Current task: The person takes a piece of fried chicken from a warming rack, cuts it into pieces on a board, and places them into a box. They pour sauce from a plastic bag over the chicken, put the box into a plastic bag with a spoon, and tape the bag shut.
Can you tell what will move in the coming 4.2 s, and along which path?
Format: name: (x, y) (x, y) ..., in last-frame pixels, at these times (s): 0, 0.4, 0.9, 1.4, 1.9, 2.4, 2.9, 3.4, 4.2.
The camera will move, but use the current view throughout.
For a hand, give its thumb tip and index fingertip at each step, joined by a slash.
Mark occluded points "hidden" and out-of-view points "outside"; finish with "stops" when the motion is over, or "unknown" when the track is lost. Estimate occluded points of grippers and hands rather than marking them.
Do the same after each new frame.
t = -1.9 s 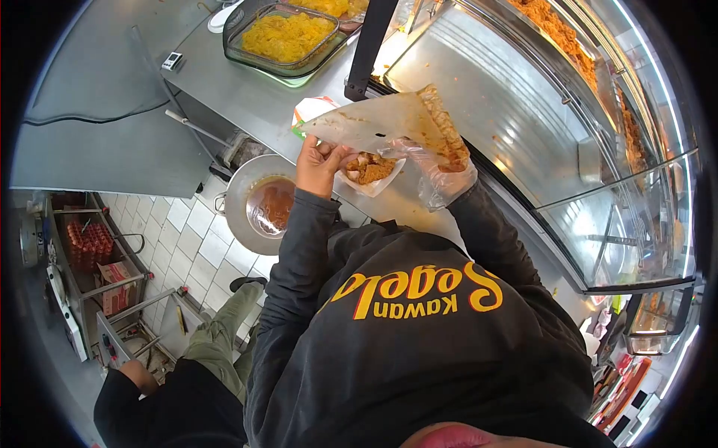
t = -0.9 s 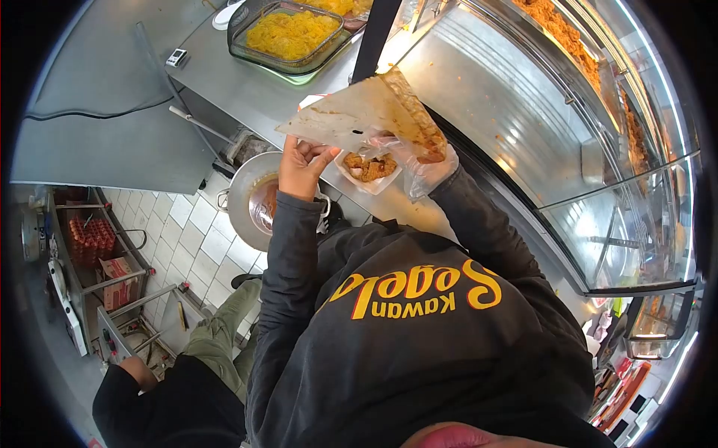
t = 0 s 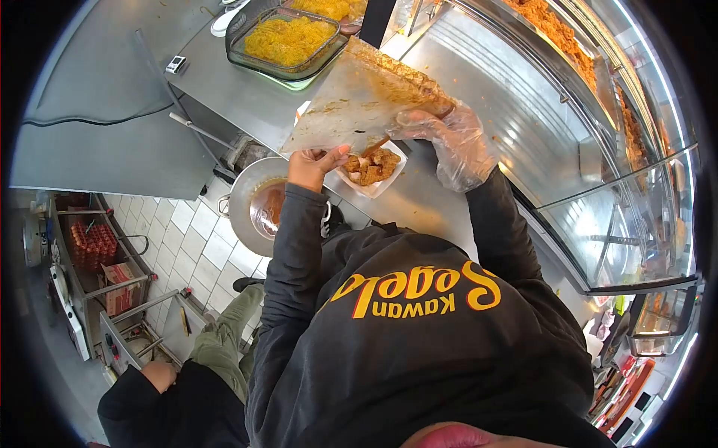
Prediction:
clear plastic sauce bag: (365, 99) (361, 93) (357, 114) (362, 111) (372, 108) (377, 106) (389, 108) (382, 105) (375, 92)
left hand: (344, 150)/(336, 137) (344, 151)/(328, 128) (310, 111)/(297, 94) (322, 99)/(314, 94) (326, 91)/(319, 87) (337, 92)/(329, 89) (351, 92)/(342, 88) (338, 89)/(328, 85) (331, 77)/(322, 71)
right hand: (416, 119)/(409, 102) (423, 107)/(410, 105) (394, 121)/(388, 108) (429, 120)/(417, 109) (434, 127)/(421, 115) (425, 126)/(424, 113) (418, 128)/(412, 118) (413, 138)/(409, 120) (393, 133)/(383, 116)

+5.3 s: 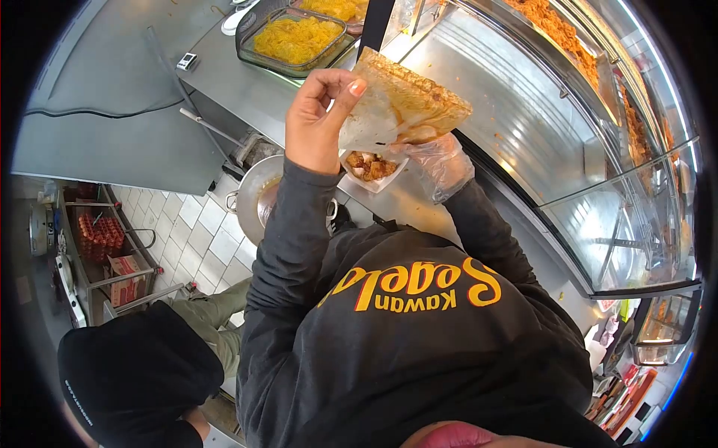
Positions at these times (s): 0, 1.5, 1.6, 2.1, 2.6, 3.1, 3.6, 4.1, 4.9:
clear plastic sauce bag: (398, 103) (373, 76) (374, 75) (368, 82) (368, 84) (361, 88) (365, 91) stops
left hand: (362, 87)/(355, 83) (311, 64)/(301, 55) (313, 64)/(302, 56) (306, 66)/(296, 60) (313, 69)/(306, 63) (306, 76)/(298, 71) (309, 79)/(298, 73) (303, 77)/(292, 69) (312, 77)/(302, 68)
right hand: (397, 148)/(397, 133) (381, 125)/(383, 114) (381, 126)/(382, 117) (376, 139)/(379, 121) (357, 138)/(359, 119) (367, 142)/(369, 121) (389, 127)/(386, 111) (374, 137)/(373, 126) (371, 148)/(374, 131)

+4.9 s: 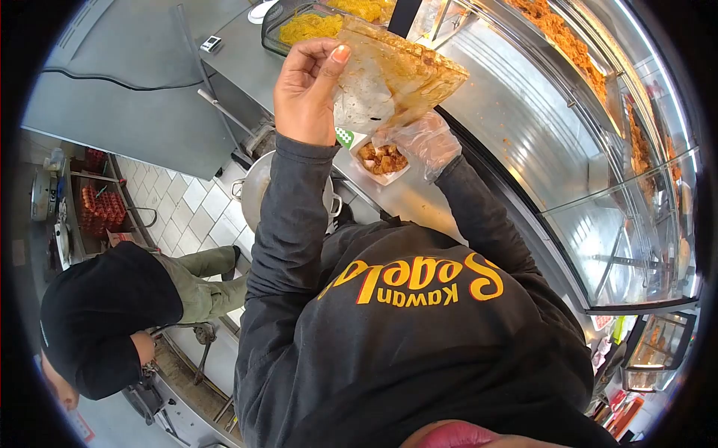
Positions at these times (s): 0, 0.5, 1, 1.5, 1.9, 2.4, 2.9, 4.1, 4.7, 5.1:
clear plastic sauce bag: (393, 78) (399, 80) (400, 82) (380, 94) (329, 97) (327, 138) (328, 115) (357, 116) (353, 123) (358, 126)
right hand: (386, 137)/(390, 122) (389, 138)/(390, 127) (400, 131)/(401, 118) (397, 140)/(398, 127) (403, 132)/(402, 124) (373, 180)/(377, 179) (338, 159)/(346, 151) (395, 143)/(375, 138) (391, 147)/(373, 144) (394, 145)/(374, 139)

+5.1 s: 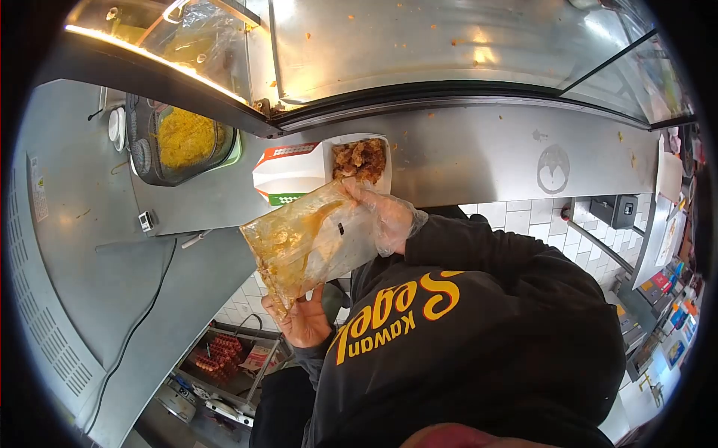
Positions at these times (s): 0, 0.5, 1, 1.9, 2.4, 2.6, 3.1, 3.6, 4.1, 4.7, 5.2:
clear plastic sauce bag: (309, 241) (307, 234) (237, 265) (137, 184) (137, 194) (137, 194) hidden hidden hidden hidden hidden
white, orange and green takeaway box of chicken: (325, 167) (325, 167) (325, 167) (322, 173) (327, 169) (332, 166) (585, 252) (660, 301) (651, 347) (679, 312) (694, 286)
left hand: (297, 302)/(275, 290) (281, 288)/(273, 272) (255, 270)/(225, 266) (149, 202)/(139, 213) (312, 220)/(307, 207) (333, 202)/(333, 196) (577, 272)/(573, 267) (666, 302)/(665, 300) (657, 341)/(656, 340) (681, 309)/(681, 307) unknown
right hand: (354, 185)/(332, 195) (331, 228)/(318, 220) (282, 253)/(274, 245) (360, 179)/(354, 158) (374, 154)/(385, 134) (394, 172)/(400, 155) (600, 302)/(598, 289) (643, 351)/(643, 333) (609, 377)/(608, 367) (666, 320)/(664, 313) (673, 303)/(669, 296)

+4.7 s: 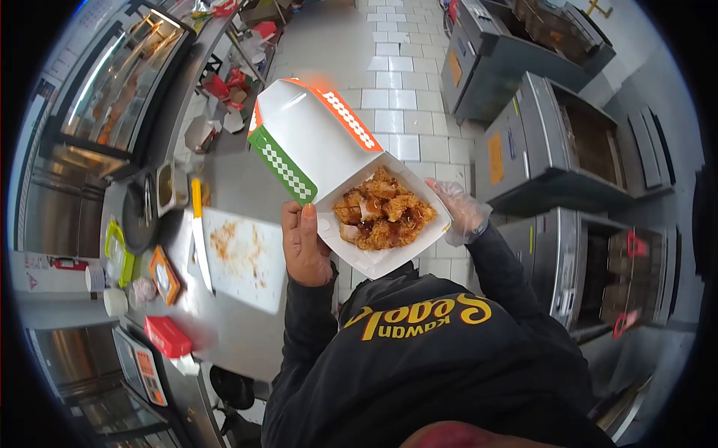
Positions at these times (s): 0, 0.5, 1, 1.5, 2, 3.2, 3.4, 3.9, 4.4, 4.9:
white, orange and green takeaway box of chicken: (346, 179) (344, 3) (272, 24) (231, 14) (208, 22) (200, 23) (200, 23) (200, 23) (201, 23) (208, 31)
left hand: (308, 209)/(312, 203) (321, 23)/(325, 25) (262, 42)/(265, 45) (224, 25)/(224, 28) (205, 28)/(203, 35) (181, 51)/(179, 53) (177, 64)/(176, 64) (183, 82)/(180, 84) (199, 29)/(196, 33) (211, 32)/(205, 35)
right hand: (429, 190)/(414, 191) (438, 54)/(429, 72) outside/(296, 8) outside outside (179, 34)/(178, 46) (188, 51)/(185, 53) (193, 45)/(192, 50) (197, 19)/(190, 19) (202, 26)/(197, 22)

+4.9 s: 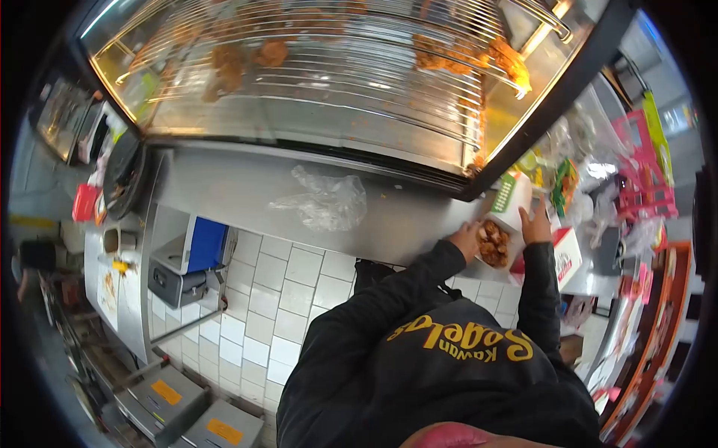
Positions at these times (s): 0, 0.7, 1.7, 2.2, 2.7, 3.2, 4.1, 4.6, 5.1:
white, orange and green takeaway box of chicken: (501, 222) (502, 233) (470, 254) (531, 270) (587, 276) (580, 287) (590, 325) (555, 262) hidden
left hand: (475, 244)/(478, 224) (505, 220)/(510, 189) (459, 261)/(451, 222) (552, 267)/(552, 228) (614, 265)/(605, 254) (606, 278)/(596, 265) (614, 306)/(608, 308) (583, 260)/(567, 244) (632, 274)/(640, 261)
right hand: (522, 210)/(545, 193) (539, 227)/(547, 217) (502, 271)/(502, 264) (568, 292)/(577, 274) (630, 279)/(628, 276) (622, 284)/(620, 285) (611, 338)/(606, 333) (603, 317)/(596, 318) (620, 335)/(619, 332)

